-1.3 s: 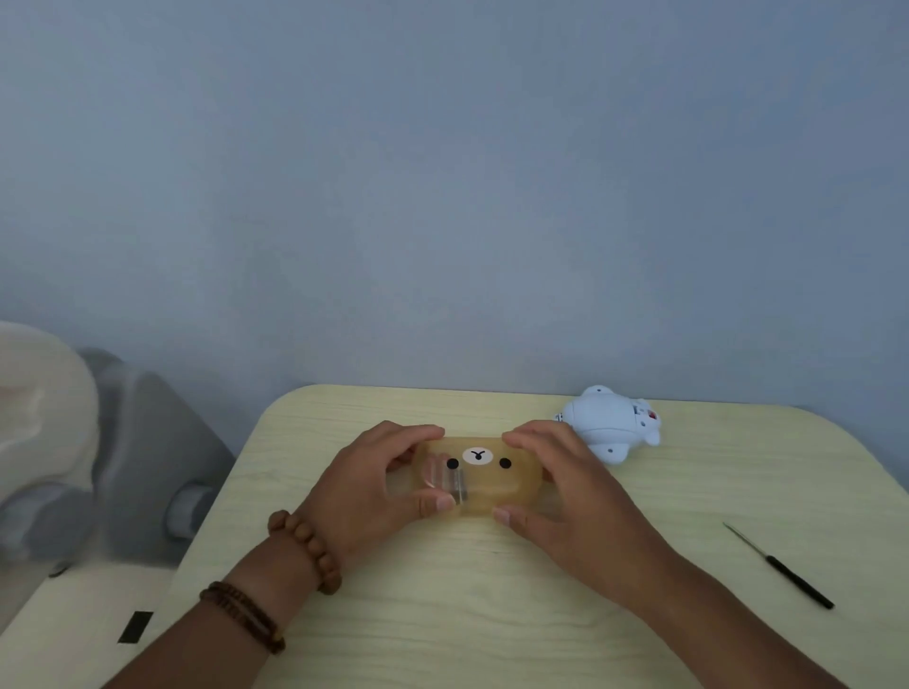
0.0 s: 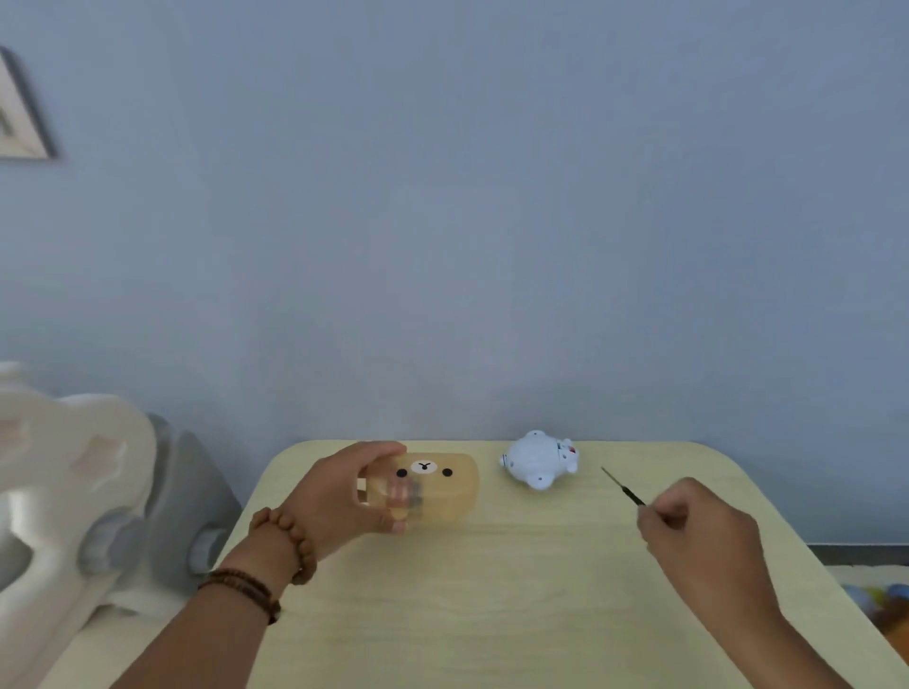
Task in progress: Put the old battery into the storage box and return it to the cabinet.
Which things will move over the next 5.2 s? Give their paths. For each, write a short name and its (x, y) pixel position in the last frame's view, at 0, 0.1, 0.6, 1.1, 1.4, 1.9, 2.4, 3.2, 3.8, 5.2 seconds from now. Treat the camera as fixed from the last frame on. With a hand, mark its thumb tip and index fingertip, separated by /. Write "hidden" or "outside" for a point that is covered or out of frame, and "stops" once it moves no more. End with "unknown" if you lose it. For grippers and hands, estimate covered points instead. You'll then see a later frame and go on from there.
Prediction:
translucent yellow bear-face storage box: (423, 486) (419, 443) outside hidden hidden hidden hidden hidden hidden hidden
small black-handled screwdriver: (635, 499) (606, 446) outside hidden hidden hidden hidden hidden hidden hidden
left hand: (404, 531)/(408, 451) (397, 489)/(400, 407) outside unknown
right hand: (650, 522)/(654, 531) (625, 462)/(608, 449) outside unknown

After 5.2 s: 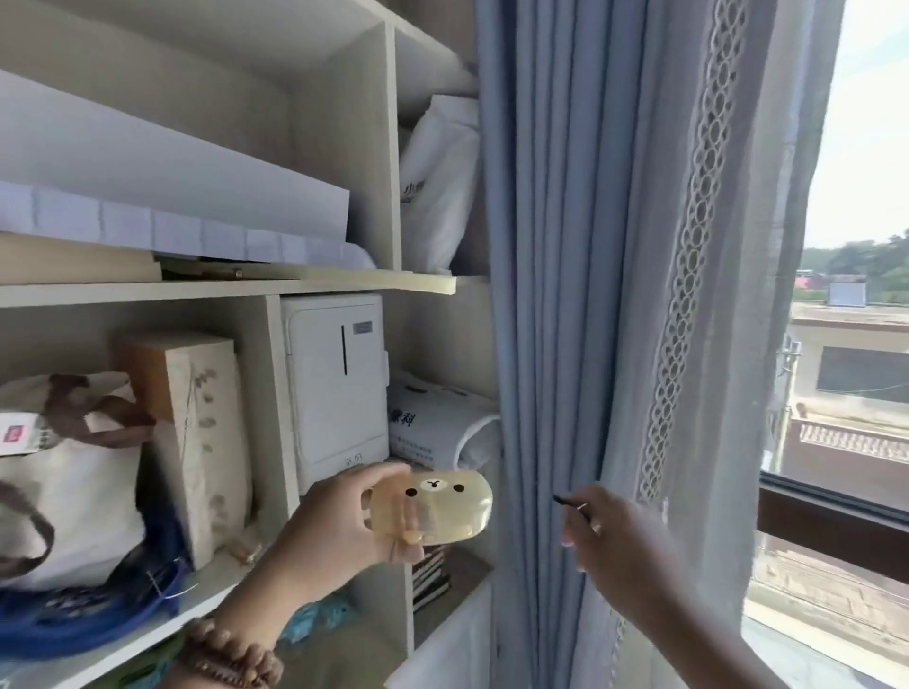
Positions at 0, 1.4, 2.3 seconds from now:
translucent yellow bear-face storage box: (432, 507) (356, 482) (366, 472)
small black-handled screwdriver: (571, 506) (402, 469) (404, 471)
left hand: (430, 565)/(416, 464) (364, 502)/(323, 459) (387, 486)/(353, 459)
right hand: (573, 514)/(565, 524) (396, 463)/(401, 470) (396, 466)/(404, 467)

